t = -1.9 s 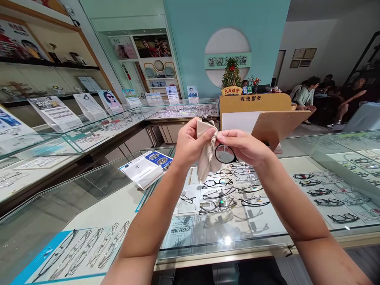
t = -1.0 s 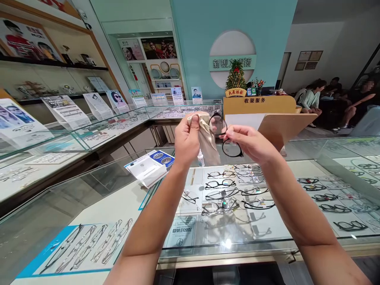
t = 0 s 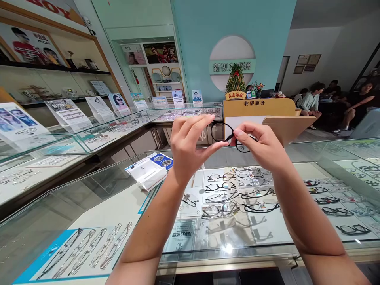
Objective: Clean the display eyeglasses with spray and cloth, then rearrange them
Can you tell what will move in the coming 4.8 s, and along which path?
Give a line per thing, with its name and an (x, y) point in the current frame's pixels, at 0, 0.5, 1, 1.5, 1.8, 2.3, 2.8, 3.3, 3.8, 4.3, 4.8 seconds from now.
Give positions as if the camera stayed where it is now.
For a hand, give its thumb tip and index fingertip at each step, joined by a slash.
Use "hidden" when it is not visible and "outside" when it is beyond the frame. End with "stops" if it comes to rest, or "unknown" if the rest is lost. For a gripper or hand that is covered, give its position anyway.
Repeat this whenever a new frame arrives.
black round-frame eyeglasses: (233, 136) (215, 116) (221, 112) (222, 114) (220, 116) (219, 117) (220, 116) (221, 115) (220, 117) (222, 114) (217, 116)
beige cleaning cloth: (187, 136) (177, 131) (182, 134) (185, 134) (184, 134) (185, 134) (185, 134) (186, 133) (185, 134) (186, 132) (189, 133)
left hand: (229, 146)/(215, 118) (211, 127)/(185, 109) (211, 128)/(193, 111) (212, 129)/(196, 113) (212, 128)/(194, 111) (213, 129)/(193, 110) (211, 127)/(194, 110) (212, 126)/(197, 111) (212, 129)/(194, 111) (211, 127)/(196, 111) (212, 125)/(193, 109)
right hand: (234, 130)/(235, 143) (233, 131)/(242, 109) (240, 125)/(248, 103) (241, 125)/(248, 102) (237, 128)/(243, 109) (236, 129)/(240, 112) (237, 128)/(242, 110) (238, 127)/(245, 107) (236, 129)/(240, 111) (240, 125)/(246, 103) (234, 131)/(239, 102)

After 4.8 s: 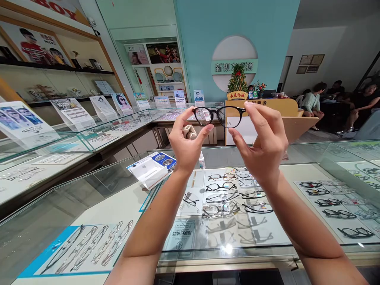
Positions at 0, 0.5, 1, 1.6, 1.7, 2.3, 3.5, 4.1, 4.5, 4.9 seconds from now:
black round-frame eyeglasses: (217, 116) (216, 116) (218, 118) (220, 119) (221, 119) (220, 120) (232, 123) (221, 124) (222, 127) (222, 163)
beige cleaning cloth: (189, 132) (188, 137) (188, 136) (189, 136) (190, 136) (187, 135) (208, 162) (214, 165) (192, 134) (195, 153)
left hand: (212, 125)/(194, 109) (210, 129)/(184, 110) (212, 129)/(189, 109) (214, 130)/(192, 109) (215, 130)/(192, 108) (216, 130)/(192, 114) (218, 124)/(218, 129) (223, 129)/(226, 144) (211, 135)/(201, 136) (204, 159)/(200, 163)
right hand: (234, 131)/(239, 101) (240, 122)/(241, 105) (249, 115)/(245, 110) (250, 114)/(250, 113) (250, 115)/(251, 113) (251, 115)/(249, 115) (231, 133)/(229, 129) (226, 140)/(224, 138) (226, 137)/(226, 139) (226, 169)/(226, 168)

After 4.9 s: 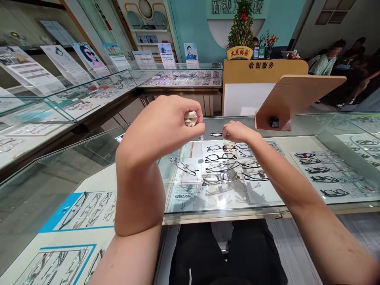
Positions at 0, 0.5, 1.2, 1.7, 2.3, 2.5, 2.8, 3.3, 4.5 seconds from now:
black round-frame eyeglasses: (220, 135) (218, 143) stops
beige cleaning cloth: (191, 119) (186, 127) (181, 135) (206, 143) (207, 146) (207, 145) (205, 143) (210, 147) (210, 148)
thin metal-frame eyeglasses: (185, 167) (185, 167) (198, 139) (225, 136) (223, 137) (224, 136) (224, 135) (226, 137) (229, 135)
left hand: (202, 127)/(197, 132) (180, 161)/(187, 161) (198, 138)/(194, 140) (220, 138)/(216, 144) (225, 145)/(222, 140) (226, 146)/(223, 139) (223, 143)/(220, 136) (225, 146)/(225, 140) (227, 148)/(218, 136)
right hand: (225, 140)/(225, 139) (221, 144)/(224, 144) (233, 129)/(248, 141) (231, 134)/(238, 145) (225, 142)/(226, 145) (226, 141)/(227, 145) (233, 134)/(233, 138) (236, 132)/(251, 117) (225, 142)/(220, 138)

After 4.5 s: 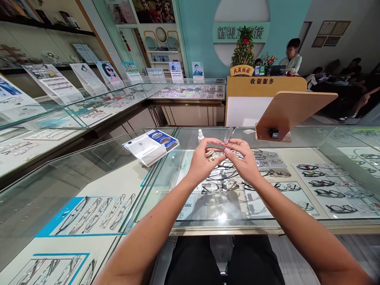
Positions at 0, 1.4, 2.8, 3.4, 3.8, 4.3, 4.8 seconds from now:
beige cleaning cloth: (210, 154) (181, 165) (181, 165) (181, 165) (181, 165) (181, 165) (188, 158)
thin metal-frame eyeglasses: (227, 142) (235, 142) (225, 150) (233, 144) stops
small white spray bottle: (201, 136) (200, 137) (205, 148) (189, 136) (174, 139) (174, 140) (175, 144)
left hand: (227, 156)/(219, 145) (208, 148)/(205, 136) (212, 145)/(210, 148) (194, 139)/(192, 137) (178, 144)/(176, 140) (181, 142)/(173, 134) (188, 152)/(189, 153)
right hand: (225, 150)/(221, 146) (230, 144)/(225, 148) (223, 154)/(217, 159) (230, 146)/(224, 149) stops

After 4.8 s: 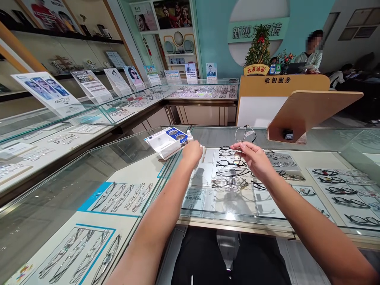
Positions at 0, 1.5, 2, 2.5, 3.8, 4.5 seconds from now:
beige cleaning cloth: (202, 153) (233, 152) (239, 160) (236, 157) (226, 151) (231, 150)
thin metal-frame eyeglasses: (243, 142) (249, 137) (246, 137) (244, 138) (232, 143) (234, 142)
left hand: (201, 148)/(201, 149) (226, 148)/(220, 150) (240, 151)/(230, 145) (242, 150)/(242, 148) (227, 139)/(229, 147) (233, 147)/(233, 145)
right hand: (240, 144)/(235, 148) (247, 139)/(240, 140) (243, 143)/(235, 145) (241, 144)/(232, 146) (235, 154)/(235, 161) (238, 152)/(239, 161)

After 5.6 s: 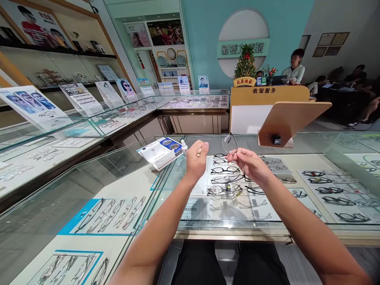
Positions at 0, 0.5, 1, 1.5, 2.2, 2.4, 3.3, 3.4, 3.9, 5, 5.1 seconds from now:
beige cleaning cloth: hidden hidden (179, 97) (173, 102) (184, 105) (183, 106) (184, 105) (186, 105) (190, 107) (187, 113) (187, 113)
thin metal-frame eyeglasses: (232, 150) (233, 155) (230, 77) (215, 83) (228, 84) (226, 86) (225, 87) (226, 88) (222, 89) (219, 92) (219, 92)
right hand: (236, 153)/(236, 161) (237, 154)/(241, 163) (258, 102)/(272, 65) (242, 106)/(252, 75) (254, 99)/(262, 69) (253, 99)/(258, 74) (246, 101)/(253, 81) (245, 102)/(253, 79) (242, 109)/(252, 74) (239, 104)/(242, 89) (238, 105)/(241, 90)

